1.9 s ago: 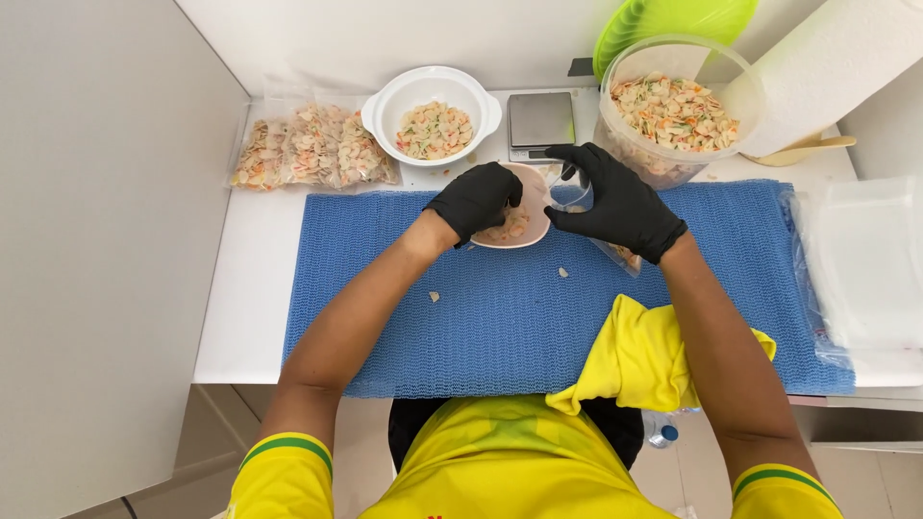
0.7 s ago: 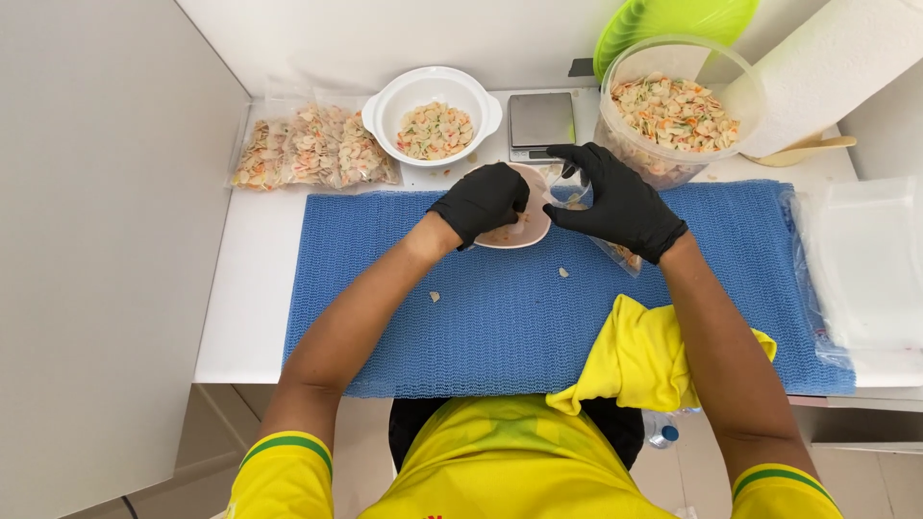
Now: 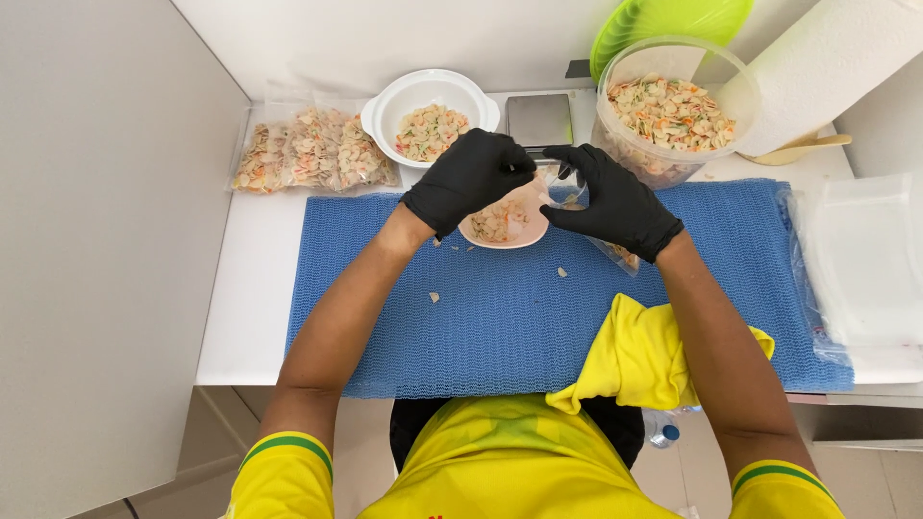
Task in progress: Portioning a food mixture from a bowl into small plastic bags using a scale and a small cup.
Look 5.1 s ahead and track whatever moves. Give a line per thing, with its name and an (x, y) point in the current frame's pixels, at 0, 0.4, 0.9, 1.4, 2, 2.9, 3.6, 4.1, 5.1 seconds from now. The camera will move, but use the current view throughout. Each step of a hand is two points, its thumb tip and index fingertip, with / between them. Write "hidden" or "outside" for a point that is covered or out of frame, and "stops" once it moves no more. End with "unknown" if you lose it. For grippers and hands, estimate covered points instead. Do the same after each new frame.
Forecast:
left hand: (532, 176)/(526, 172) (508, 221)/(510, 199) (508, 211)/(505, 201) (536, 176)/(532, 167) (508, 219)/(514, 196) (496, 215)/(506, 201) (505, 198)/(509, 193) (505, 206)/(510, 191) (545, 185)/(555, 177)

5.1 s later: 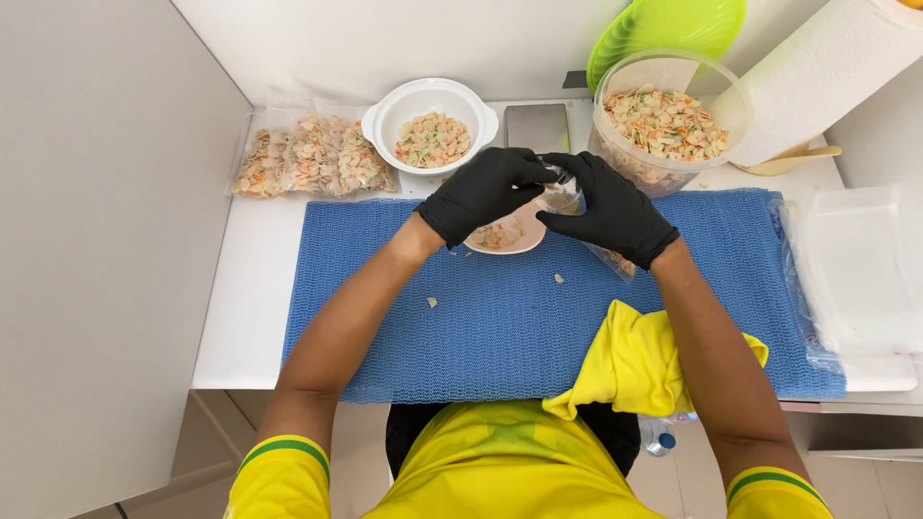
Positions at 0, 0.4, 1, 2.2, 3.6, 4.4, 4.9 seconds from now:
small clear plastic bag: (583, 219) (601, 190) (617, 174) (590, 181) (591, 181) (577, 207) (586, 213)
left hand: (544, 190)/(554, 183) (513, 139)/(522, 108) (489, 149)/(484, 136) (491, 211)/(509, 208) (503, 226)/(513, 221) (543, 178)/(541, 167) (508, 227)/(516, 209)
right hand: (536, 218)/(547, 158) (575, 176)/(593, 117) (602, 158)/(621, 107) (559, 178)/(589, 118) (553, 184)/(591, 115) (534, 214)/(547, 155) (543, 205)/(560, 145)

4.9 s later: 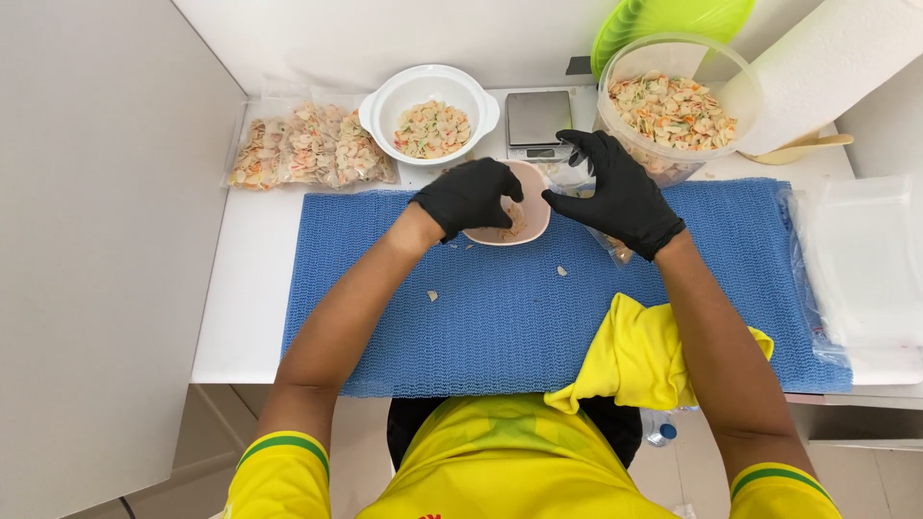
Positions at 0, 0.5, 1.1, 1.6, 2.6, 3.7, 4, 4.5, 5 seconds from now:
pale pink bowl: (506, 203) (506, 203) (506, 203) (506, 203) (511, 201) (502, 88) (512, 69) (559, 62) (584, 57)
small clear plastic bag: (588, 205) (586, 205) (581, 199) (583, 201) (580, 203) (580, 174) (567, 168) (581, 163) (583, 163)
left hand: (508, 219)/(516, 200) (518, 232)/(522, 220) (544, 161)/(547, 152) (512, 159)/(520, 150) (483, 176)/(467, 169) (443, 67)/(451, 36) (451, 44)/(461, 12) (534, 13)/outside (564, 18)/outside
right hand: (544, 197)/(561, 134) (543, 197)/(560, 134) (538, 202)/(554, 140) (542, 204)/(555, 141) (539, 211)/(547, 147) (546, 171)/(586, 100) (528, 168)/(586, 95) (544, 150)/(613, 90) (545, 150)/(619, 89)

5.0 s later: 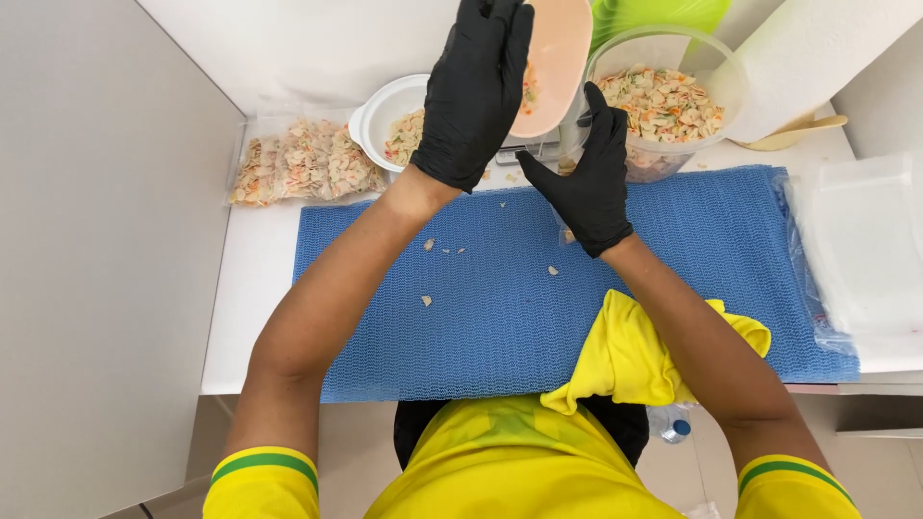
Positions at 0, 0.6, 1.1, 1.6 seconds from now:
pale pink bowl: (544, 61) (583, 62) (608, 67) (594, 71)
left hand: (523, 24)/outside (580, 67)/(581, 11) (584, 112)/(597, 59) (564, 90)/(573, 34)
right hand: (524, 152)/(590, 88) (530, 150)/(602, 89) (539, 149)/(615, 95) (538, 149)/(623, 87)

